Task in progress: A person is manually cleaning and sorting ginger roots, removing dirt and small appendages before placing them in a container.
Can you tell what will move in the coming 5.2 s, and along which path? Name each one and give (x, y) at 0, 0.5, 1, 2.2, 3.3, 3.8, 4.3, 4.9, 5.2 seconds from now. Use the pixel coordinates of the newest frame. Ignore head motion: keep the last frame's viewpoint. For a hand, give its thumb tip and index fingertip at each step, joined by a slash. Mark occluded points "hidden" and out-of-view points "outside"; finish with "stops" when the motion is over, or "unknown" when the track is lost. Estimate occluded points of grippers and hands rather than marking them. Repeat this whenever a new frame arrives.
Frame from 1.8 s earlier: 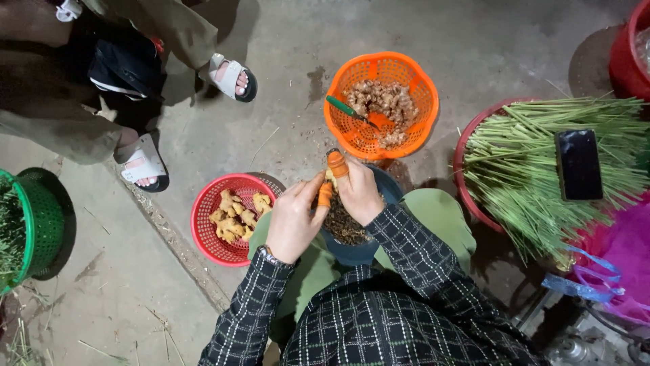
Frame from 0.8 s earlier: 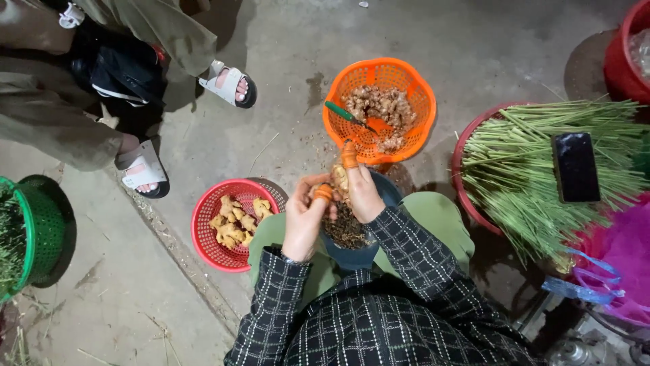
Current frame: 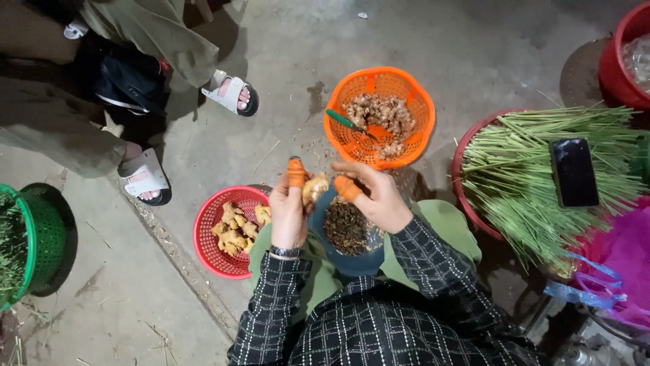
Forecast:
partly peeled ginger root: (315, 190) (315, 184) (318, 186) (326, 185) (326, 189) (329, 193) (328, 184) (323, 192) (326, 198)
left hand: (295, 167)/(308, 177) (297, 169)/(308, 178) (302, 174)/(314, 173) (306, 178)/(316, 180) (315, 174)/(326, 190) (319, 172)/(333, 179) (322, 172)/(329, 169) (307, 170)/(322, 170) (310, 169)/(328, 177)
right hand: (340, 183)/(334, 163) (335, 194)/(322, 170) (347, 192)/(331, 170) (352, 189)/(334, 168) (340, 189)/(332, 172) (344, 187)/(335, 165) (348, 193)/(334, 176) (346, 200)/(330, 178) (344, 190)/(333, 170)

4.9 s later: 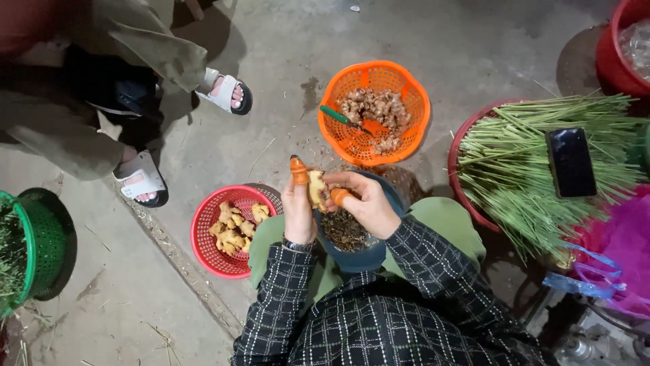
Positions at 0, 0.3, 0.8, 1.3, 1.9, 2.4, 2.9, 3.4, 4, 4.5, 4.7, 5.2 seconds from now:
left hand: (301, 169)/(316, 168) (304, 167)/(322, 175) (308, 168)/(320, 180) (313, 170)/(322, 174) (303, 172)/(317, 179) (294, 171)/(314, 180) (293, 166)/(317, 180) (309, 173)/(321, 185) (277, 173)/(310, 186) (310, 165)/(327, 171) (320, 168)/(335, 171) (308, 168)/(325, 175)

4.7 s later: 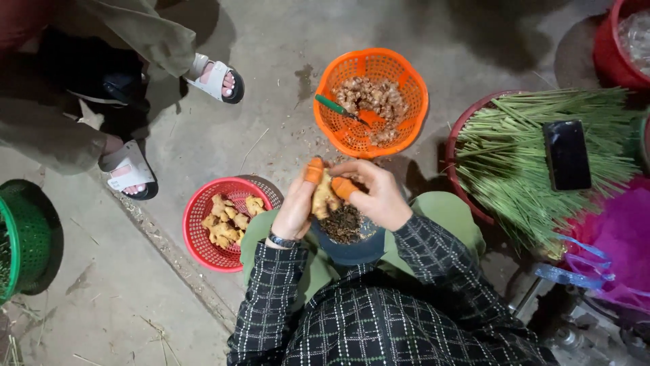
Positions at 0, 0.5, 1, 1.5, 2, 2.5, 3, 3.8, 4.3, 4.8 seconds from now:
left hand: (317, 162)/(333, 165) (305, 162)/(322, 169) (313, 165)/(327, 167) (316, 162)/(332, 172) (320, 158)/(328, 153) (316, 164)/(320, 154) (305, 158)/(322, 161) (316, 158)/(328, 162) (317, 165)/(326, 158) (297, 156)/(313, 159)
right hand: (347, 192)/(329, 169) (346, 199)/(326, 173) (343, 193)/(325, 169) (346, 190)/(331, 171) (352, 186)/(328, 170) (352, 187)/(336, 166) (355, 189)/(337, 163) (349, 181)/(331, 166) (348, 178)/(341, 154) (343, 196)/(330, 183)

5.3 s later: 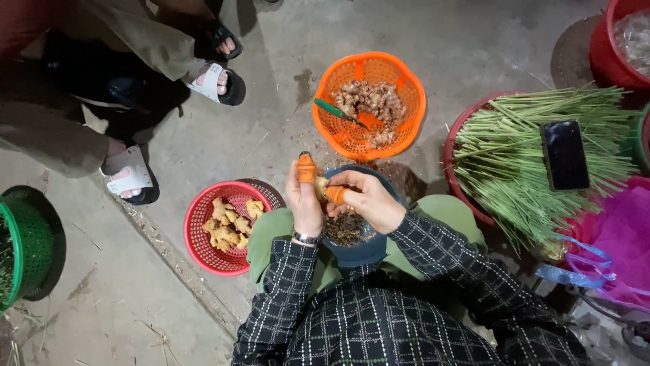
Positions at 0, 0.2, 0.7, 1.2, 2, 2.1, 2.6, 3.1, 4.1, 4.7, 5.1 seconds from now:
partly peeled ginger root: (322, 189) (320, 189) (314, 184) (312, 184) (315, 186) (314, 183) (306, 185) stops
left hand: (304, 168)/(315, 171) (298, 165)/(310, 167) (297, 158)/(312, 177) (289, 159)/(306, 174) (289, 161)/(308, 175) (287, 160)/(305, 176) (288, 163)/(301, 177) (295, 162)/(304, 180) (300, 160)/(308, 180) (304, 154)/(310, 183) (299, 158)/(305, 181)
right hand: (344, 198)/(326, 185) (350, 203)/(326, 186) (336, 198)/(326, 178) (330, 190)/(325, 175) (337, 195)/(323, 174) (338, 198)/(328, 171) (330, 193)/(328, 171) (326, 193)/(330, 172) (333, 192)/(332, 173) (332, 199)/(331, 178) (331, 199)/(329, 176)

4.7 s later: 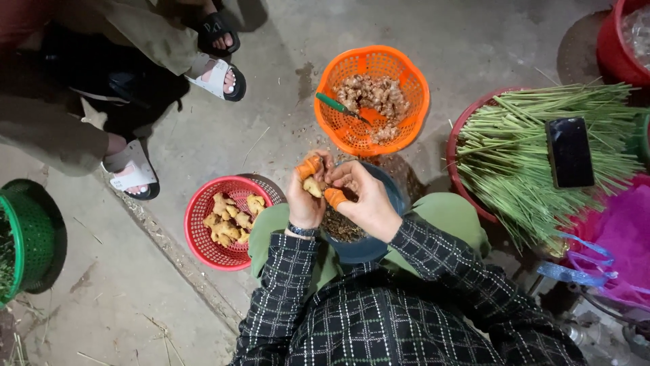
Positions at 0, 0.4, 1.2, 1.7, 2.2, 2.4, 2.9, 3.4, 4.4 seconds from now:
partly peeled ginger root: (313, 187) (311, 183) (317, 179) (323, 179) (324, 182) (319, 179) (321, 183) (336, 191) (351, 165)
left hand: (306, 151)/(312, 180) (301, 155)/(307, 178) (290, 150)/(314, 169) (300, 150)/(326, 167) (301, 149)/(325, 168) (294, 151)/(316, 167) (312, 146)/(332, 160) (337, 152)/(342, 175) (337, 177)/(345, 165)
right hand: (334, 196)/(333, 175) (333, 196)/(331, 173) (338, 193)/(333, 174) (337, 184)/(337, 168) (352, 190)/(340, 165) (339, 195)/(333, 173) (329, 170)/(329, 163) (327, 160)/(329, 161) (351, 128)/(357, 151)

